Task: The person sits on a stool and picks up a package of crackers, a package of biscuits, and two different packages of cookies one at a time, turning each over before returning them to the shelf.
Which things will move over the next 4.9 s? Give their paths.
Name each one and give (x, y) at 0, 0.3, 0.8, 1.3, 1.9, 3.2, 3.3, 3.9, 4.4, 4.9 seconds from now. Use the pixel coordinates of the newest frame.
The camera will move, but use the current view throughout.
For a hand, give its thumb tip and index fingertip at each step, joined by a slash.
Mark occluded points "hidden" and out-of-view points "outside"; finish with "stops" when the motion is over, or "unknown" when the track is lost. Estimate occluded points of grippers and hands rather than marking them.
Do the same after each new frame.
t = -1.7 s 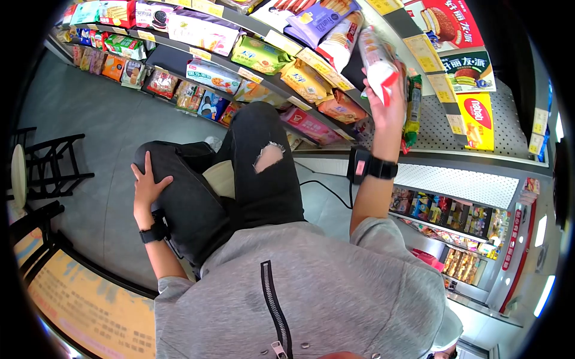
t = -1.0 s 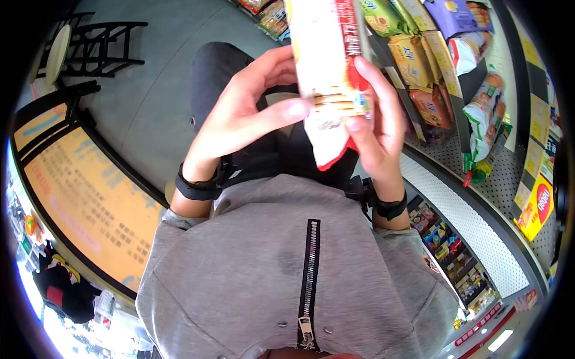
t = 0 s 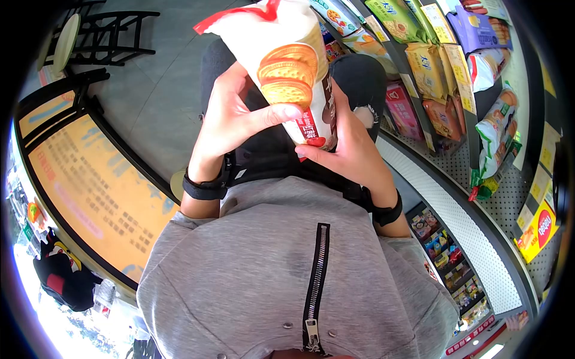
white biscuit pack with red ends: (292, 76) (299, 82) (304, 90) (306, 95) (305, 95) (284, 59) (279, 67) (284, 68) (290, 71) (290, 72)
left hand: (297, 112)/(285, 61) (294, 120)/(296, 65) (287, 119)/(298, 75) (290, 106)/(301, 73) (289, 102)/(303, 70) (277, 74)/(284, 58) (250, 65)/(262, 50) (233, 77)/(244, 51) (213, 75)/(237, 49) unknown
right hand: (302, 148)/(327, 73) (302, 165)/(323, 86) (307, 169)/(317, 91) (310, 163)/(317, 95) (312, 157)/(316, 102) (334, 122)/(344, 73) (341, 122)/(347, 76) (377, 98)/(373, 65) (365, 107)/(377, 65) (367, 111)/(377, 70)

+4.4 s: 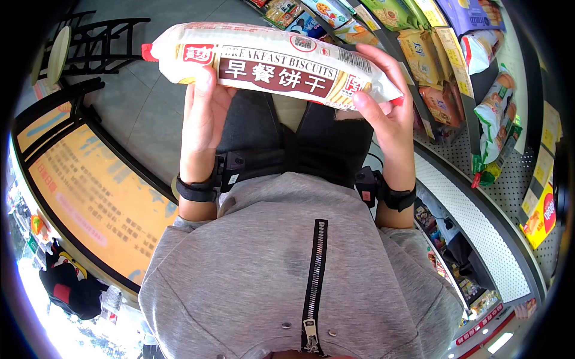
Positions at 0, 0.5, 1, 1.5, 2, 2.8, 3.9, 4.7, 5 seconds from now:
white biscuit pack with red ends: (274, 63) (274, 63) (270, 73) (275, 69) (300, 85) stops
right hand: (354, 93)/(364, 49) (357, 97)/(365, 54) (362, 126)/(360, 61) (362, 122)/(370, 61) (353, 115)/(356, 72) (356, 77)/(335, 70) (364, 83)/(345, 77) (355, 93)/(339, 78) (352, 101)/(346, 75)

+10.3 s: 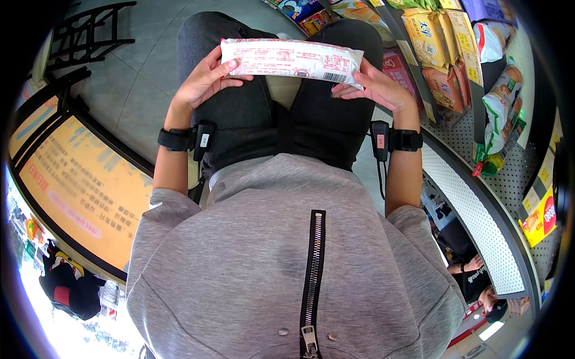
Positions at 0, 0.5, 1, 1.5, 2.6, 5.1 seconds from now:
white biscuit pack with red ends: (292, 59) (292, 59) (292, 59) (294, 60) (271, 60) hidden
right hand: (355, 72)/(341, 56) (355, 71)/(341, 56) (354, 69)/(341, 55) (354, 79)/(346, 57) (350, 118)/(351, 97) (359, 123)/(346, 102)

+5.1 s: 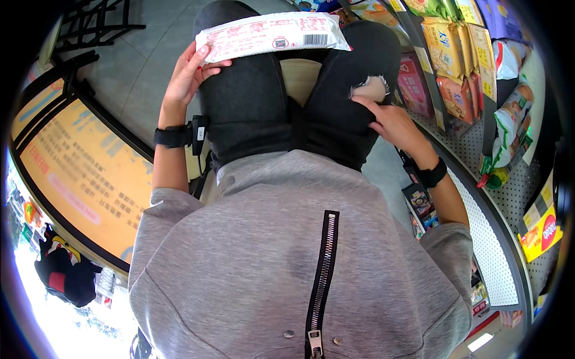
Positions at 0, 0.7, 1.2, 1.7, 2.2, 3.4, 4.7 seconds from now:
right hand: (373, 125)/(364, 103) (375, 125)/(366, 104) (375, 125)/(368, 104) (372, 122)/(368, 106) (372, 122)/(364, 103) (372, 123)/(364, 101) (361, 121)/(363, 120)

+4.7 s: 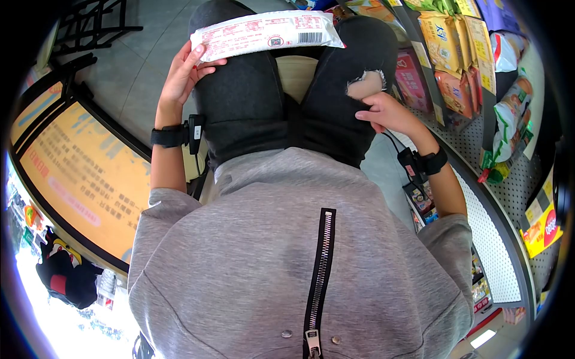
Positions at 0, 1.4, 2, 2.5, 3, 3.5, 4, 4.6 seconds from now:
white biscuit pack with red ends: (267, 33) (424, 31) (509, 100) (518, 83) (516, 78) stops
white biscuit pack with green ends: (512, 102) (512, 102) (512, 102) (512, 102) (512, 102) (514, 96) (516, 91) (308, 34)
left hand: (201, 44)/(212, 39) (349, 64)/(340, 2) (293, 23)/outside unknown
right hand: (359, 117)/(361, 116) (458, 160)/(402, 94) (523, 140)/(506, 97) (517, 123)/(509, 106) (525, 126)/(536, 139) (519, 107)/(528, 119) (517, 129)/(541, 127) (401, 110)/(433, 36)

